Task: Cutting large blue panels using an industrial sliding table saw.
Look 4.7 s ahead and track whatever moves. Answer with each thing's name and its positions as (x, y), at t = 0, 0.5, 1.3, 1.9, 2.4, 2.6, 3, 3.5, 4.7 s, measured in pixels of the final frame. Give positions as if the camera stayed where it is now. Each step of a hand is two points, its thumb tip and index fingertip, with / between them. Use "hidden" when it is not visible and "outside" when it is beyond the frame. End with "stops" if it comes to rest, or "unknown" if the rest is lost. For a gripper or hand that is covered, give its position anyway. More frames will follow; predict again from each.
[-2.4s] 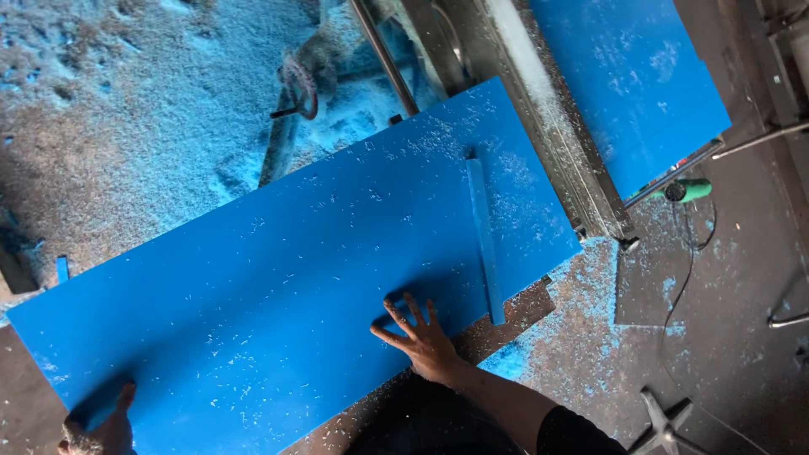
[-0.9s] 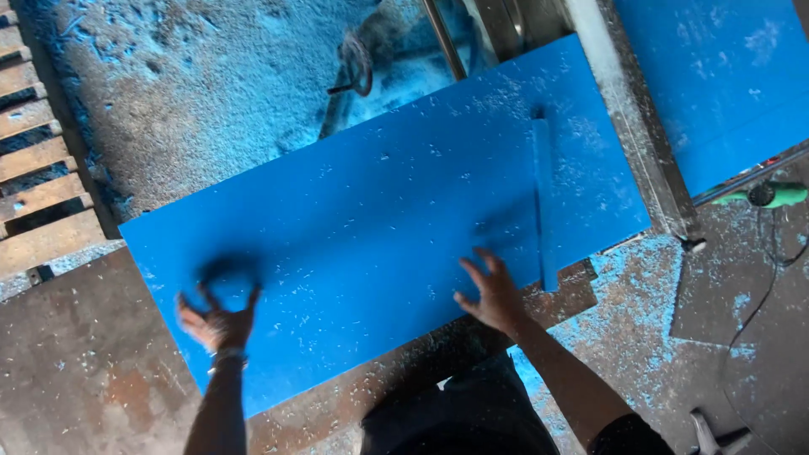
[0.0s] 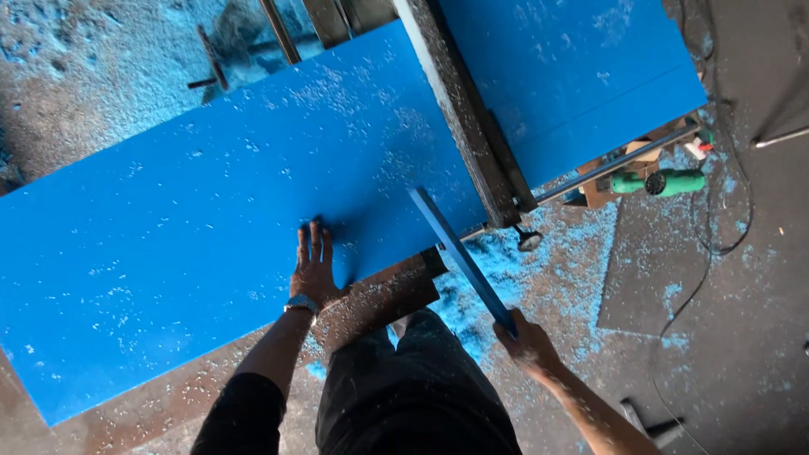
large blue panel: (234, 221) (233, 220) (222, 218) (218, 211) (215, 203) (214, 198) (204, 185) (203, 162) (161, 93)
blue push stick: (464, 263) (520, 296) (510, 286) (501, 279) (496, 268) (493, 260) (487, 243) (470, 195) (404, 94)
left hand: (351, 286)/(323, 231) (353, 280)/(318, 227) (345, 273)/(312, 227) (342, 275)/(307, 218) (339, 268)/(305, 210) (336, 264)/(302, 205) (333, 256)/(298, 193) (320, 233)/(282, 169) (288, 172)/(249, 103)
right hand: (495, 328)/(501, 325) (540, 356)/(553, 366) (535, 349)/(550, 362) (531, 339)/(547, 346) (528, 333)/(545, 342) (525, 326)/(541, 335) (520, 312)/(537, 323) (508, 280)/(526, 290) (475, 210)/(496, 220)

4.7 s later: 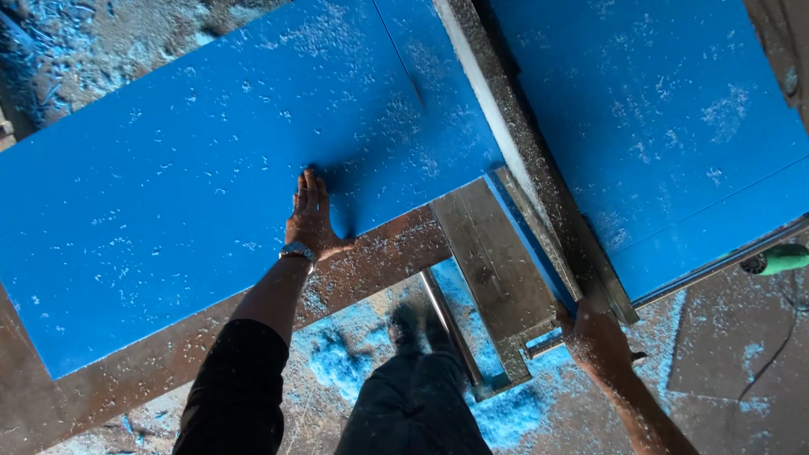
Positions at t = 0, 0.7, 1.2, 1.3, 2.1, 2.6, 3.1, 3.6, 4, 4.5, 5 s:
large blue panel: (234, 177) (217, 134) (189, 111) (184, 112) (166, 39) (154, 31) (193, 29) (214, 18) (222, 18) (202, 15) (166, 28)
blue push stick: (531, 246) (514, 205) (494, 159) (484, 138) (345, 50) (291, 13) (291, 27) (287, 35) (289, 29) (290, 23) outside
narrow blue panel strip: hidden hidden (397, 3) outside outside outside outside outside outside outside outside
left hand: (353, 249)/(319, 180) (339, 213)/(303, 143) (329, 186)/(293, 117) (324, 177)/(288, 111) (308, 111)/(272, 55) (346, 51)/outside (356, 77)/(332, 10) (357, 79)/(328, 7) (358, 76)/(329, 7) (354, 64)/outside outside
right hand: (559, 315)/(581, 326) (541, 266)/(561, 277) (517, 216)/(542, 230) (505, 193)/(535, 207) (357, 105)/(378, 117) outside outside outside outside outside outside

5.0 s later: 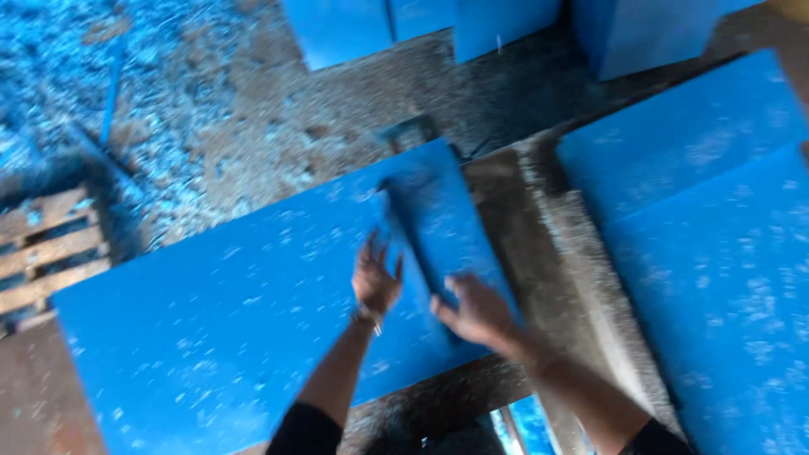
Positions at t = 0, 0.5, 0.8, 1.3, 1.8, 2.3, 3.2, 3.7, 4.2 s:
large blue panel: (284, 310) (309, 346) (289, 376) (269, 396) (274, 454) outside outside outside outside
blue push stick: (415, 265) (434, 332) (410, 373) (390, 401) outside outside stops
left hand: (402, 260)/(389, 239) (345, 263)/(314, 216) (333, 283)/(304, 234) (314, 303)/(282, 256) (321, 338)/(286, 293) outside outside outside outside
right hand: (448, 292)/(460, 284) (411, 411)/(435, 402) (394, 429)/(403, 439) outside/(392, 449) outside outside outside outside outside

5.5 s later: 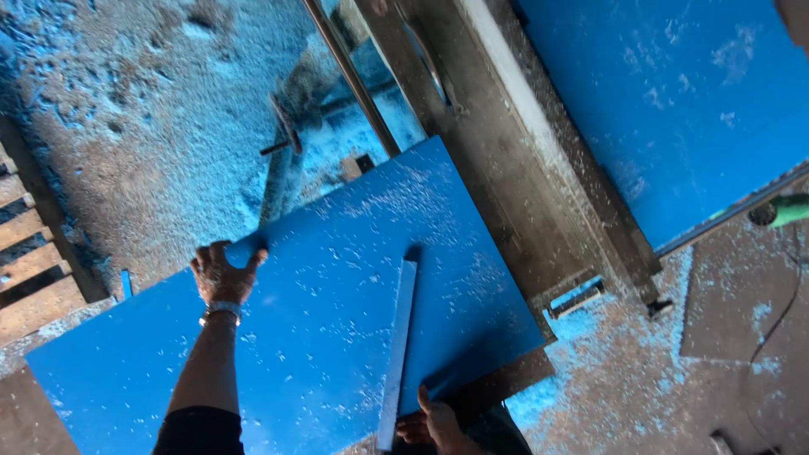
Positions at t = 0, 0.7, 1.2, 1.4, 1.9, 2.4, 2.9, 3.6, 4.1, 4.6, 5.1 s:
large blue panel: (291, 341) (339, 310) (352, 303) (352, 301) (353, 302) (412, 266) (370, 290) (362, 301) (382, 290) (394, 285) (389, 276)
blue push stick: (398, 354) (398, 354) (398, 354) (398, 354) (398, 354) (398, 354) (398, 354) (496, 298) (725, 405) (787, 421) (779, 407)
left hand: (267, 251)/(229, 248) (319, 218)/(279, 214) (334, 208)/(300, 204) (336, 205)/(301, 202) (263, 309)/(224, 297) (217, 334)/(182, 350) (201, 349)/(174, 357) (359, 368)/(315, 339) (473, 354)/(446, 317) (480, 355)/(439, 314) (462, 355)/(430, 314)
right hand: (424, 398)/(416, 417) (475, 358)/(481, 391) (489, 350)/(488, 385) (489, 349)/(487, 385) (493, 346)/(493, 348) (540, 303)/(527, 319) (522, 319)/(512, 332) (522, 320)/(507, 324) (656, 410)/(657, 413) (716, 422)/(730, 426) (715, 412)/(730, 416)

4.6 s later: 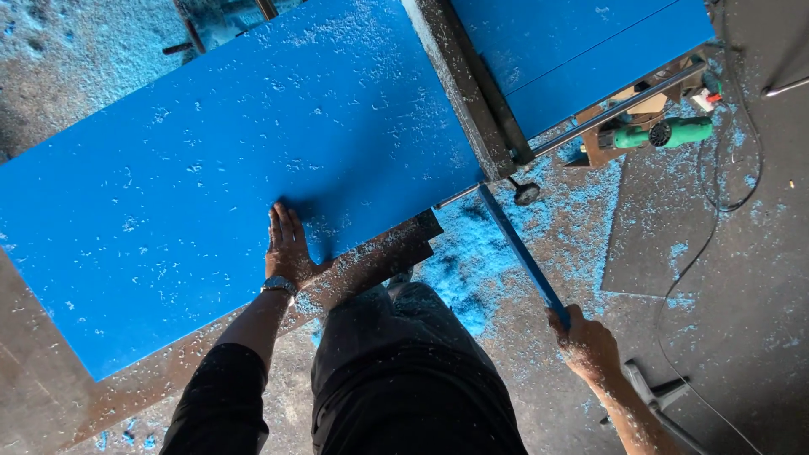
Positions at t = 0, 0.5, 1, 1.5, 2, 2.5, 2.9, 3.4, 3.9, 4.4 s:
large blue panel: (240, 177) (239, 170) (242, 169) (237, 168) (224, 154) (213, 145) (209, 128) (196, 102) (172, 64) (158, 33)
blue push stick: (525, 257) (519, 245) (516, 244) (511, 239) (503, 229) (495, 218) (488, 201) (473, 174) (454, 133) (437, 99)
left hand: (337, 258)/(289, 211) (322, 260)/(280, 211) (321, 261)/(282, 210) (319, 257)/(278, 205) (312, 245)/(271, 193) (305, 235)/(264, 182) (298, 224)/(256, 169) (284, 202)/(240, 146) (271, 170)/(225, 111) (259, 141)/(209, 82)
right hand: (551, 320)/(568, 326) (550, 309)/(568, 316) (547, 314)/(565, 322) (542, 308)/(558, 315) (532, 296)/(549, 306) (525, 284)/(543, 294) (516, 270)/(535, 279) (501, 244)/(520, 254) (484, 207)/(503, 218) (470, 168)/(489, 179)

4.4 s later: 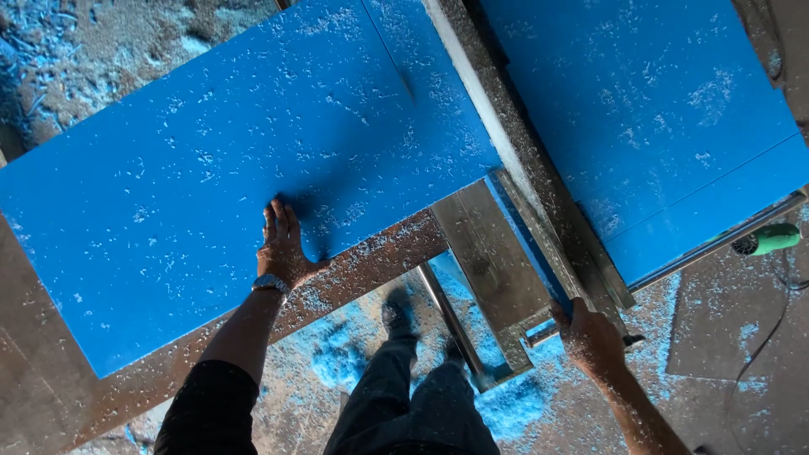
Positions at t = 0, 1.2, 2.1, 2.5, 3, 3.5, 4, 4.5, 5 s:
large blue panel: (247, 171) (197, 111) (154, 57) (116, 23) (126, 5) (153, 13) (163, 15) stops
blue push stick: (530, 248) (495, 164) (416, 51) (243, 11) outside stops
narrow blue panel strip: hidden (392, 9) outside outside outside outside outside outside outside
left hand: (332, 261)/(288, 207) (301, 205)/(257, 147) (267, 143)/(226, 96) (250, 35)/(223, 26) (261, 49)/(219, 6) (266, 70)/(218, 26) (265, 71)/(213, 26) stops
right hand: (556, 310)/(574, 319) (524, 236)/(544, 247) (427, 134)/(451, 151) (278, 84)/(302, 92) outside outside outside outside outside

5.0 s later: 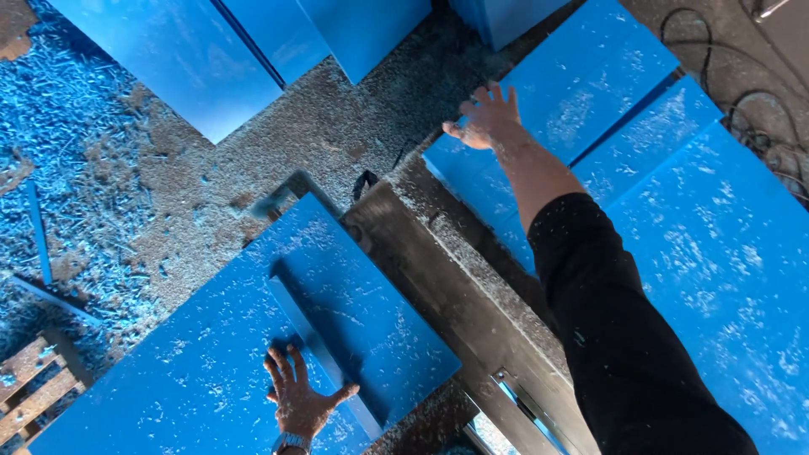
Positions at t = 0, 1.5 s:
left hand: (357, 385)/(291, 346) (333, 364)/(304, 339)
right hand: (449, 123)/(465, 106) (382, 341)/(383, 313)

